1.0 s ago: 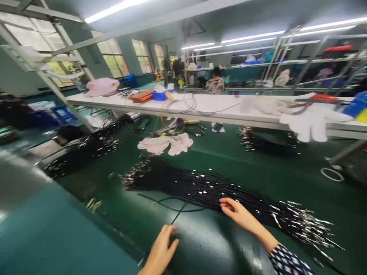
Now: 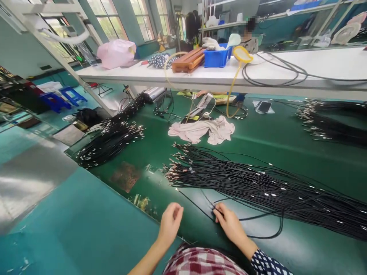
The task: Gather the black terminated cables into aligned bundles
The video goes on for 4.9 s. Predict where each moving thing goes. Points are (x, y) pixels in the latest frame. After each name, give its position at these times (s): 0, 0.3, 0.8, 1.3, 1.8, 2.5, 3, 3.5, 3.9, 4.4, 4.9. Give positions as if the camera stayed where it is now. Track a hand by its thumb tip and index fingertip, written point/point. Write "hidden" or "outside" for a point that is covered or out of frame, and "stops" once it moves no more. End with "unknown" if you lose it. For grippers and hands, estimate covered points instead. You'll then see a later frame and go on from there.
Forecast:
bundle of black cables with metal terminals: (221, 218) (208, 217) (196, 211) (194, 206) (196, 202) (192, 203) (188, 209) (182, 205) (183, 201) (187, 205) (186, 204)
left hand: (184, 210)/(184, 212) (191, 198)/(191, 202) (194, 188)/(203, 187) (203, 194)/(213, 199) (204, 193)/(212, 198) (191, 198)/(197, 197) (179, 194)/(186, 199) (179, 195)/(186, 199) (183, 182)/(191, 181) (194, 191)/(201, 196) (184, 181)/(191, 184)
right hand: (215, 212)/(215, 215) (210, 219)/(212, 218) (217, 234)/(217, 237) (214, 231)/(210, 238) (214, 228)/(211, 242) (201, 202)/(201, 203) (207, 184)/(204, 178) (211, 183)/(210, 183) (225, 212)/(224, 212) (218, 215)/(217, 215) (225, 231)/(223, 229)

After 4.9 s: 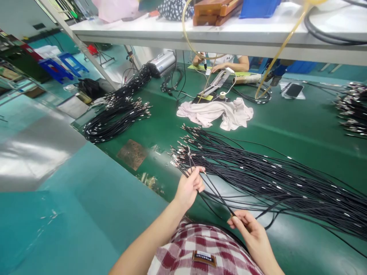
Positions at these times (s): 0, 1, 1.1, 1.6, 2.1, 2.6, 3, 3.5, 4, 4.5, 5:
bundle of black cables with metal terminals: (217, 205) (210, 203) (209, 204) (218, 208) (213, 215) (209, 214) (206, 211) (206, 218) (210, 211) stops
left hand: (197, 167)/(203, 171) (197, 171)/(204, 173) (199, 172)/(205, 174) (179, 173)/(178, 185) (180, 177)/(175, 193) (188, 173)/(197, 173) (189, 175)/(191, 186) (185, 177)/(186, 187) (195, 171)/(201, 171) (204, 179)/(209, 183) (195, 174)/(200, 185)
right hand: (235, 219)/(232, 217) (219, 195)/(218, 197) (214, 195)/(212, 199) (250, 214)/(252, 233) (219, 172)/(220, 174) (232, 206)/(224, 206) (217, 201)/(215, 206) (220, 179)/(219, 177) (232, 208)/(229, 205) (216, 198)/(212, 197) (225, 202)/(220, 210)

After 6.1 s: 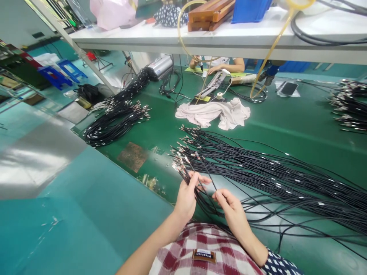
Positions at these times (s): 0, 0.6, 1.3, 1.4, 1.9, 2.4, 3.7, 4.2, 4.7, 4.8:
bundle of black cables with metal terminals: (211, 211) (209, 215) (211, 214) (211, 214) (213, 208) (214, 210) (213, 215) (210, 218) (212, 213) (212, 210)
left hand: (198, 174)/(202, 180) (189, 176)/(190, 180) (191, 179)/(192, 183) (190, 178)/(192, 182) (194, 172)/(199, 170) (199, 174)/(206, 180) (183, 176)/(194, 190) (180, 181)/(185, 192) (193, 172)/(198, 166) (193, 170)/(197, 163)
right hand: (217, 194)/(213, 201) (213, 173)/(212, 167) (219, 172)/(218, 171) (220, 171)/(220, 173) (234, 193)/(232, 194) (231, 187)/(229, 188) (211, 178)/(213, 175) (222, 175)/(219, 173) (240, 197)/(239, 196) (240, 201)/(238, 201)

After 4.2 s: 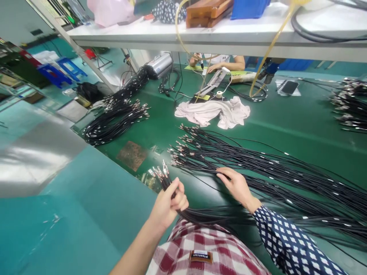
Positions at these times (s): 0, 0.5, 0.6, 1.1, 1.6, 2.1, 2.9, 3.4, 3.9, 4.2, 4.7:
bundle of black cables with metal terminals: (206, 217) (209, 212) (209, 209) (204, 207) (204, 211) (196, 211) (205, 212) (206, 215) (197, 211) (205, 212) (209, 212)
left hand: (177, 180)/(182, 191) (191, 170)/(196, 165) (190, 169)/(195, 162) (195, 175)/(201, 175) (187, 175)/(197, 175) (191, 182)/(196, 185) (182, 178)/(186, 176) (184, 177)/(188, 180) (189, 182)/(193, 184) (185, 181)/(187, 191) (184, 182)/(179, 200)
right hand: (220, 174)/(217, 171) (238, 196)/(237, 195) (238, 200)/(236, 200) (209, 205)/(206, 196) (214, 203)/(209, 206) (196, 194)/(193, 210) (219, 194)/(214, 192) (215, 198)/(210, 197) (198, 197)/(196, 200) (205, 176)/(207, 175) (212, 166)/(211, 166)

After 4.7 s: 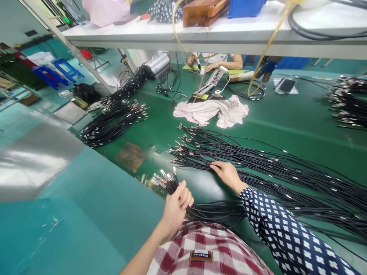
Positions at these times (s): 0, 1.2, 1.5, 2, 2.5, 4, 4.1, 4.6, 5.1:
left hand: (184, 183)/(179, 200) (186, 179)/(192, 177) (188, 185)/(194, 179) (189, 183)/(193, 175) (182, 183)/(182, 202) (178, 177)/(182, 181) (177, 178)/(179, 186) (176, 178)/(176, 190) (177, 175)/(183, 177)
right hand: (212, 165)/(210, 165) (245, 235)/(238, 229) (249, 205)/(242, 206) (216, 215)/(214, 222) (204, 228)/(201, 197) (224, 215)/(226, 222) (219, 188)/(218, 190) (211, 171)/(211, 172) (216, 214)/(215, 215)

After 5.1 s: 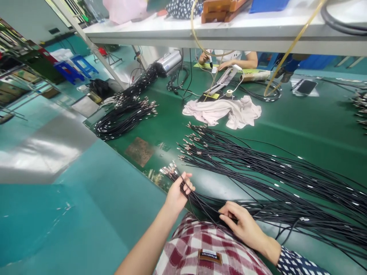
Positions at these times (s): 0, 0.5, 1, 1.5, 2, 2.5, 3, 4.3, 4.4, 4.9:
bundle of black cables with metal terminals: (213, 208) (213, 209) (217, 208) (217, 210) (215, 210) (217, 209) (218, 213) stops
left hand: (186, 173)/(191, 175) (185, 173)/(190, 177) (186, 175)/(186, 185) (188, 176)/(189, 183) (195, 174)/(201, 170) (189, 178)/(194, 186) (193, 178)/(196, 176) (191, 180)/(194, 192) stops
right hand: (223, 216)/(222, 217) (221, 215)/(223, 220) (220, 171)/(221, 171) (228, 172)/(225, 173) (231, 208)/(226, 208) (223, 177)/(225, 176) (232, 187)/(228, 187) (219, 172)/(218, 172) (220, 171)/(218, 171) (222, 169)/(221, 169)

